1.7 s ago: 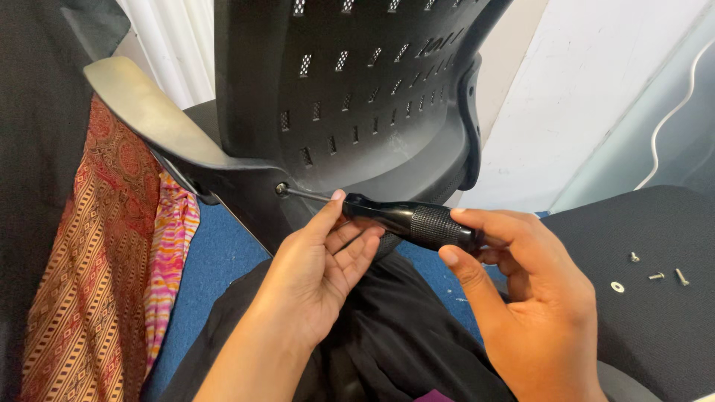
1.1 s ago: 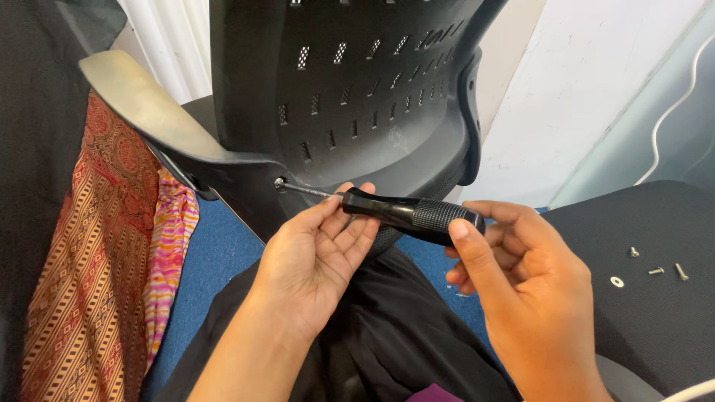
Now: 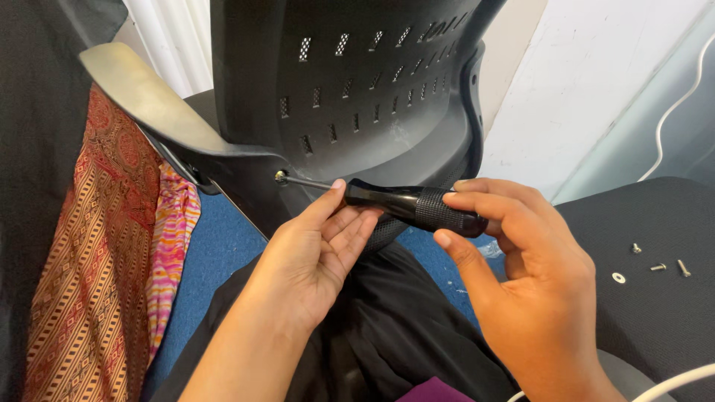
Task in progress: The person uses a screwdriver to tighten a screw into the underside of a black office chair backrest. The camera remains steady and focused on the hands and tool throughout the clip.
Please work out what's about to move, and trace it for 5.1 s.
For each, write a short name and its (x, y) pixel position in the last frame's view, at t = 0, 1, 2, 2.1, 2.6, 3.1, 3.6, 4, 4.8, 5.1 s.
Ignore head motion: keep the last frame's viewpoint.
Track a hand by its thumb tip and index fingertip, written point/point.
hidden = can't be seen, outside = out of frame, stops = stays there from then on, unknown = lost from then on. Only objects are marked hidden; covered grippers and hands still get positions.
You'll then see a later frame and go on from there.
black-handled screwdriver: (393, 201) (391, 206) (385, 221) (385, 222) (386, 214) stops
right hand: (443, 236)/(453, 198) (425, 242)/(434, 202) (424, 272)/(427, 228) (418, 270)/(438, 213) (428, 260)/(441, 205) (440, 234)/(445, 208) (434, 260)/(430, 217) (442, 240)/(445, 231) (426, 264)/(459, 198) (435, 245)/(446, 237)

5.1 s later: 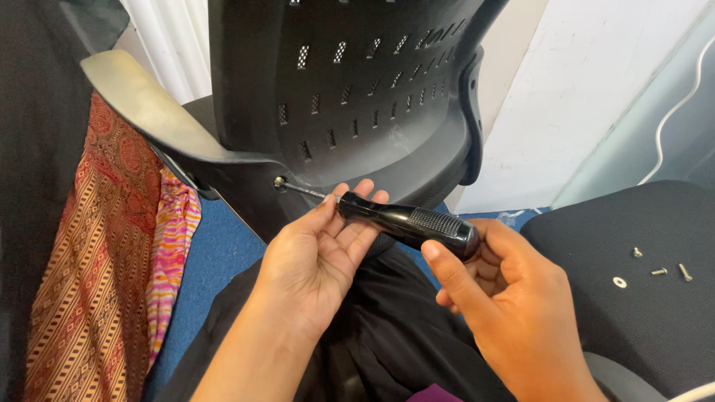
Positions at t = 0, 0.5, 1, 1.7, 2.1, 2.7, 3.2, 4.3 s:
black-handled screwdriver: (387, 217) (385, 226) (389, 232) (402, 245) (401, 247) (426, 241) (460, 249) (459, 235)
small silver screw: (279, 181) (279, 181) (279, 181) (279, 181) (286, 225) (320, 229) (359, 234) hidden
left hand: (325, 194)/(346, 190) (330, 192)/(350, 203) (334, 199)/(356, 200) (312, 199)/(353, 216) (275, 219)/(311, 221) (295, 232)/(319, 226) (362, 234)/(375, 267) (227, 257)/(241, 276)
right hand: (434, 251)/(445, 242) (429, 272)/(433, 221) (415, 268)/(422, 232) (439, 265)/(439, 241) (443, 265)/(439, 243) (486, 254)/(471, 248) (475, 270)/(448, 284) (415, 264)/(423, 265)

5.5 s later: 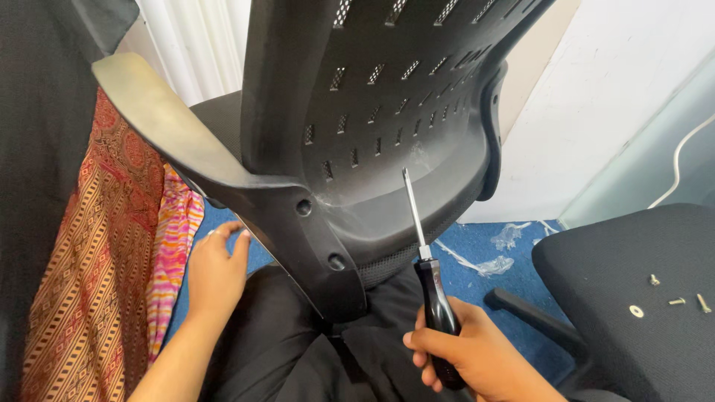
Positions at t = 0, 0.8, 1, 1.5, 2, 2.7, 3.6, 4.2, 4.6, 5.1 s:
black-handled screwdriver: (433, 295) (429, 301) (429, 300) (421, 329) (419, 324) (417, 329) (418, 329) (418, 322) (418, 317) (408, 335)
left hand: (243, 235)/(238, 227) (247, 230)/(242, 225) (248, 261)/(253, 257) (367, 288)/(390, 291) (367, 284)/(389, 282) (364, 284)/(387, 283) (362, 284)/(387, 285) (360, 275)/(386, 276) (370, 267)/(394, 274) (366, 275)/(386, 290)
right hand: (408, 331)/(420, 334) (415, 339)/(430, 348) (423, 333)/(443, 347) (440, 359)/(429, 346) (438, 348)/(428, 326) (450, 354)/(435, 343) (448, 359)/(429, 339) (437, 362)/(429, 318) (442, 361)/(444, 312) (447, 343)/(446, 395)

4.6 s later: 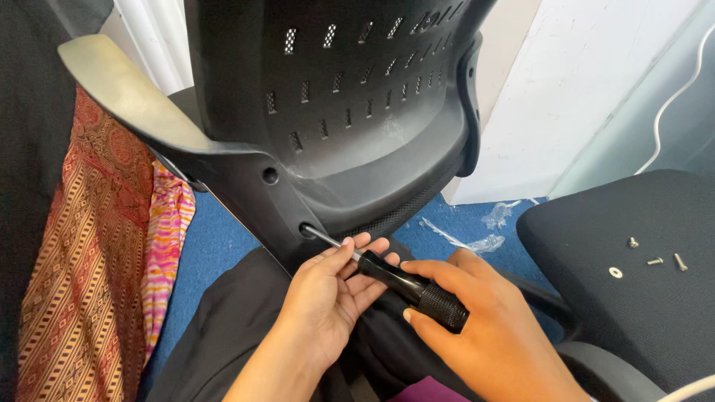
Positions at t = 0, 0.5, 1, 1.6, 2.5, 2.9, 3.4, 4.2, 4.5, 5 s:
black-handled screwdriver: (391, 278) (383, 296) (389, 273) (391, 286) (393, 284) (395, 274) (391, 274) (394, 275) (388, 276) (388, 283)
left hand: (343, 234)/(368, 241) (341, 243)/(362, 257) (347, 231)/(374, 248) (329, 239)/(351, 252) (288, 220)/(266, 218) (290, 222)/(268, 211) (288, 220)/(266, 209) (337, 240)/(356, 241) (333, 237)/(355, 237) (337, 241)/(358, 251)
right hand: (413, 317)/(416, 272) (419, 301)/(420, 350) (411, 307)/(407, 277) (410, 312)/(415, 317) (396, 306)/(411, 270) (427, 279)/(411, 284) (415, 315)/(405, 272) (431, 269)/(415, 292) (415, 281)/(420, 314) (401, 318)/(397, 286)

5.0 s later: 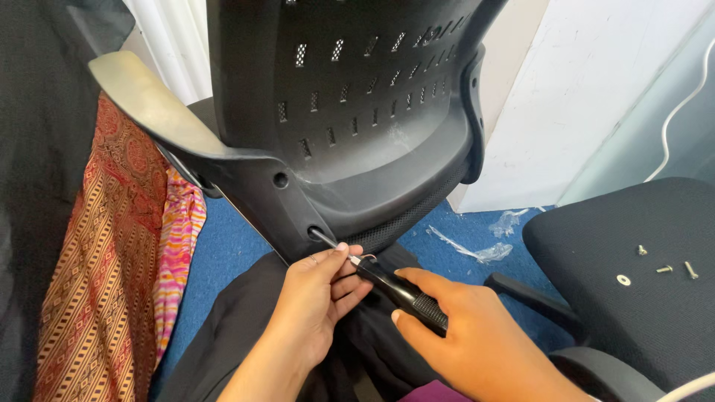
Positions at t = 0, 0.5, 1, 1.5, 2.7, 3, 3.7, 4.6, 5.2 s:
black-handled screwdriver: (389, 284) (392, 284) (394, 287) (391, 285) (388, 279) (389, 275) (378, 277) (375, 269) (390, 273)
left hand: (339, 243)/(360, 253) (348, 247)/(361, 267) (266, 200)/(254, 204) (263, 191)/(254, 192) (263, 191)/(254, 189) (262, 192)/(250, 192) (264, 192)/(252, 191) (349, 240)/(364, 252) (346, 236)/(363, 246)
right hand: (401, 317)/(397, 287) (410, 303)/(399, 295) (413, 301)/(418, 323) (405, 305)/(399, 303) (404, 300)/(396, 291) (403, 294)/(397, 290) (391, 314)/(400, 270) (397, 319)/(393, 266) (416, 283)/(423, 317)

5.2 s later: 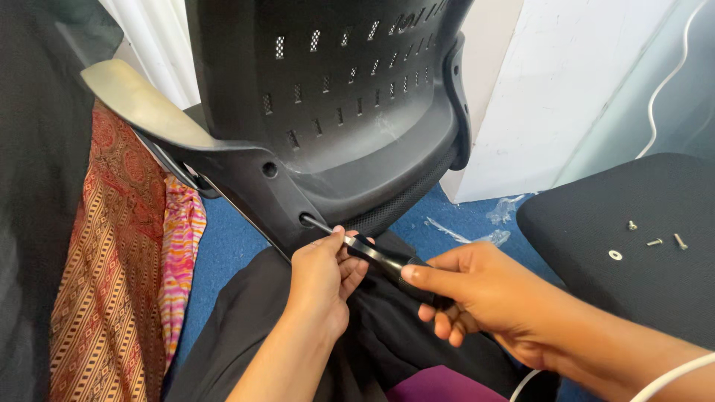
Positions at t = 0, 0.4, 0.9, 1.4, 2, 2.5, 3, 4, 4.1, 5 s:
black-handled screwdriver: (380, 259) (388, 252) (377, 259) (383, 265) (386, 257) (368, 259) (383, 256) (370, 250) (368, 249) (382, 251)
left hand: (337, 228)/(354, 237) (341, 227)/(360, 233) (336, 225)/(356, 230) (278, 213)/(243, 216) (274, 202)/(261, 198) (276, 200)/(258, 196) stops
right hand: (403, 265)/(412, 298) (418, 284)/(427, 271) (392, 298)/(386, 250) (390, 261)/(398, 287) (387, 267)/(389, 268) (401, 291)/(382, 245) (392, 264)/(398, 286) (393, 268)/(391, 241) (396, 275)/(385, 233) (380, 263)/(377, 258)

